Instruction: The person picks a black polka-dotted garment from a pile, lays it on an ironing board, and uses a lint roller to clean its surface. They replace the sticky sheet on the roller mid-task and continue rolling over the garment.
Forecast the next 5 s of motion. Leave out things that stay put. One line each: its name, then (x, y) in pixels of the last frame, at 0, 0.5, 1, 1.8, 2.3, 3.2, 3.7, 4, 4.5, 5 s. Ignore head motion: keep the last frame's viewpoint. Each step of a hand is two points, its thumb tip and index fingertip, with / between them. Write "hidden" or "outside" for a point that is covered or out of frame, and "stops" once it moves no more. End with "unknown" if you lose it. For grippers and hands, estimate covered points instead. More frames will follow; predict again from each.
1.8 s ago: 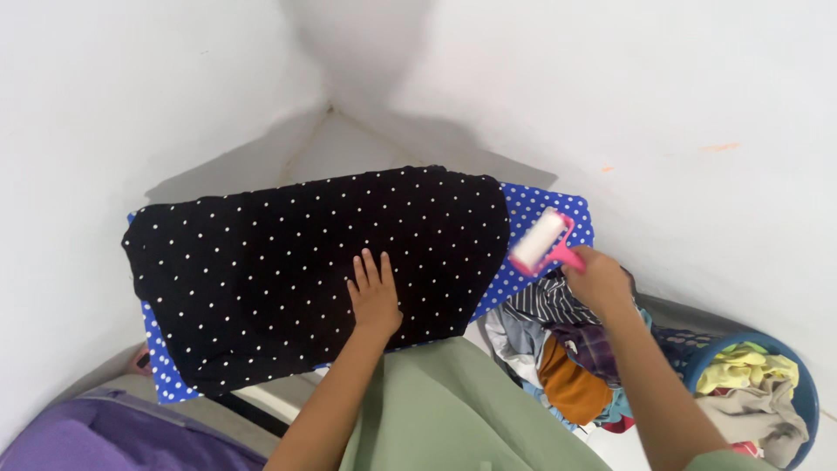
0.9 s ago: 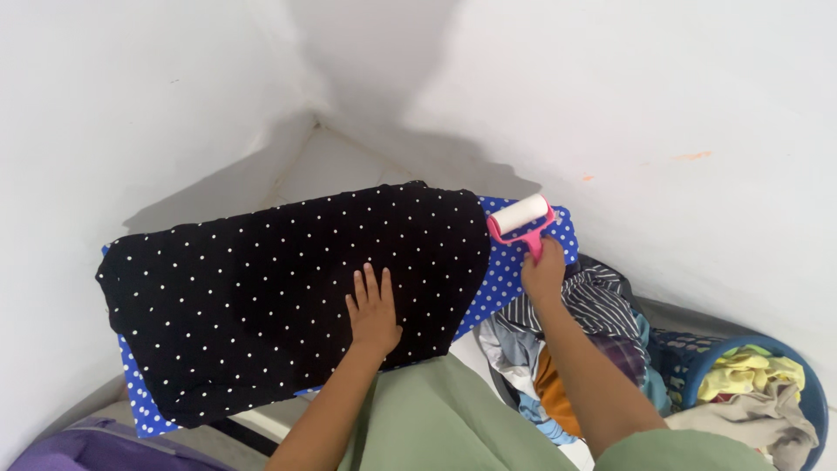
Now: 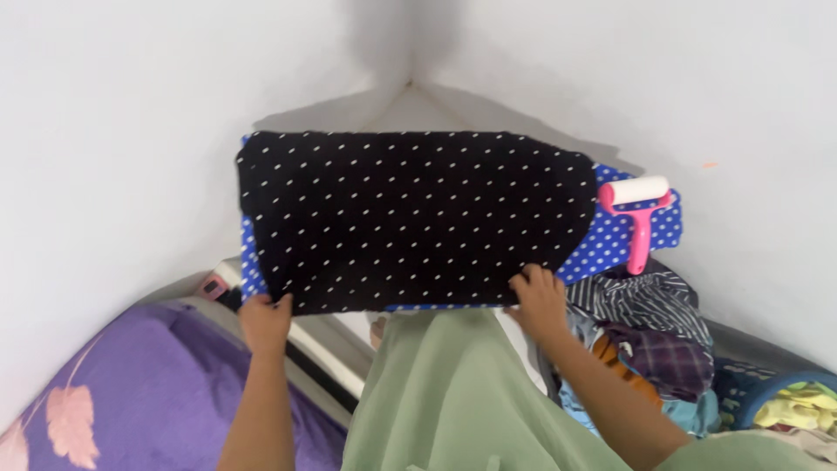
black polka-dotted garment: (408, 220) (398, 224) (398, 234) (395, 206) (397, 203) (393, 196) (396, 203) (391, 201) (405, 200) (392, 208)
left hand: (287, 298)/(264, 303) (274, 298)/(264, 297) (284, 324)/(289, 330) (269, 223)/(283, 231) (321, 274)/(322, 280) (300, 231)/(317, 234) (263, 240)/(277, 247) (256, 247)/(266, 250) (275, 252)/(272, 262) (372, 248)/(362, 217)
right hand: (506, 309)/(512, 286) (516, 307)/(519, 304) (526, 330)/(525, 327) (519, 219)/(525, 210) (382, 288)/(389, 273) (467, 220)/(479, 200) (457, 180)/(466, 178) (462, 167)/(467, 168) (496, 225)/(504, 224) (430, 225)/(433, 200)

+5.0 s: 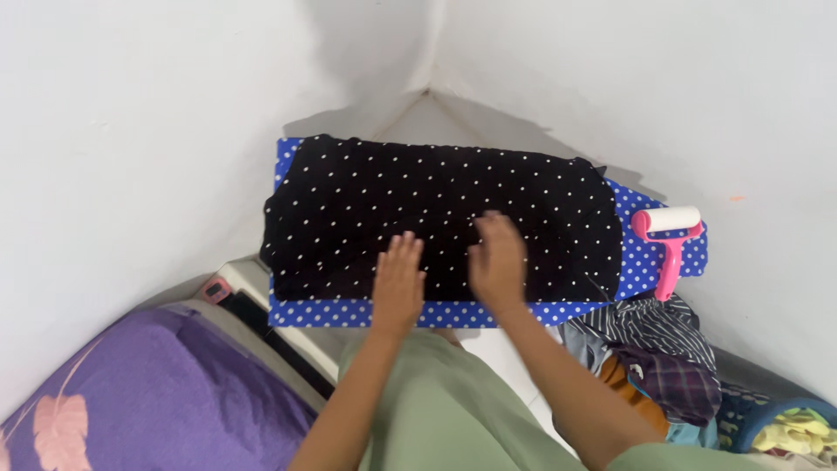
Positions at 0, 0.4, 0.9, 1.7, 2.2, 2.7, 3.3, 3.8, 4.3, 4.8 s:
pink lint roller: (671, 233) (671, 233) (666, 234) (412, 261) (305, 282) (332, 283) (385, 284) (333, 287) (401, 276) (525, 266)
left hand: (416, 270)/(409, 238) (343, 279)/(325, 249) (455, 275)/(444, 236) (291, 303)/(277, 285) (291, 297)/(287, 290) (292, 292)/(290, 287) (293, 291)/(293, 287) (293, 290)/(292, 288) (315, 290)/(312, 263) (368, 281)/(347, 251)
right hand: (478, 250)/(483, 225) (485, 271)/(501, 239) (648, 264)/(695, 255) (442, 269)/(433, 250) (351, 281)/(338, 265) (375, 278)/(365, 267) (423, 283)/(411, 268) (378, 283)/(366, 275) (442, 276)/(430, 264) (550, 268)/(541, 256)

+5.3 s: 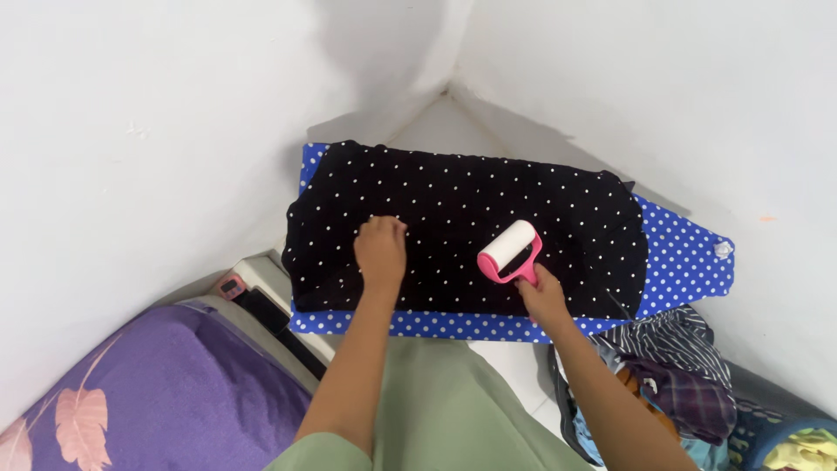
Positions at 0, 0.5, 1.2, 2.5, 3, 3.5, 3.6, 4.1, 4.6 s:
pink lint roller: (515, 256) (521, 258) (502, 272) (464, 248) (572, 246) (527, 237) (541, 241) (549, 242) (545, 247)
left hand: (408, 227)/(401, 229) (411, 235)/(411, 231) (409, 283)/(385, 244) (416, 294)/(387, 238) (432, 292)/(413, 235) (477, 297)/(484, 256) (477, 296)/(482, 256) (491, 299)/(494, 257) (467, 301)/(450, 255)
right hand: (520, 278)/(518, 273) (523, 283)/(525, 272) (514, 283)/(520, 264) (478, 254)/(485, 259) (585, 249)/(595, 250) (513, 270)/(523, 268) (524, 270)/(533, 271) (529, 268)/(541, 269) (547, 272)/(559, 260)

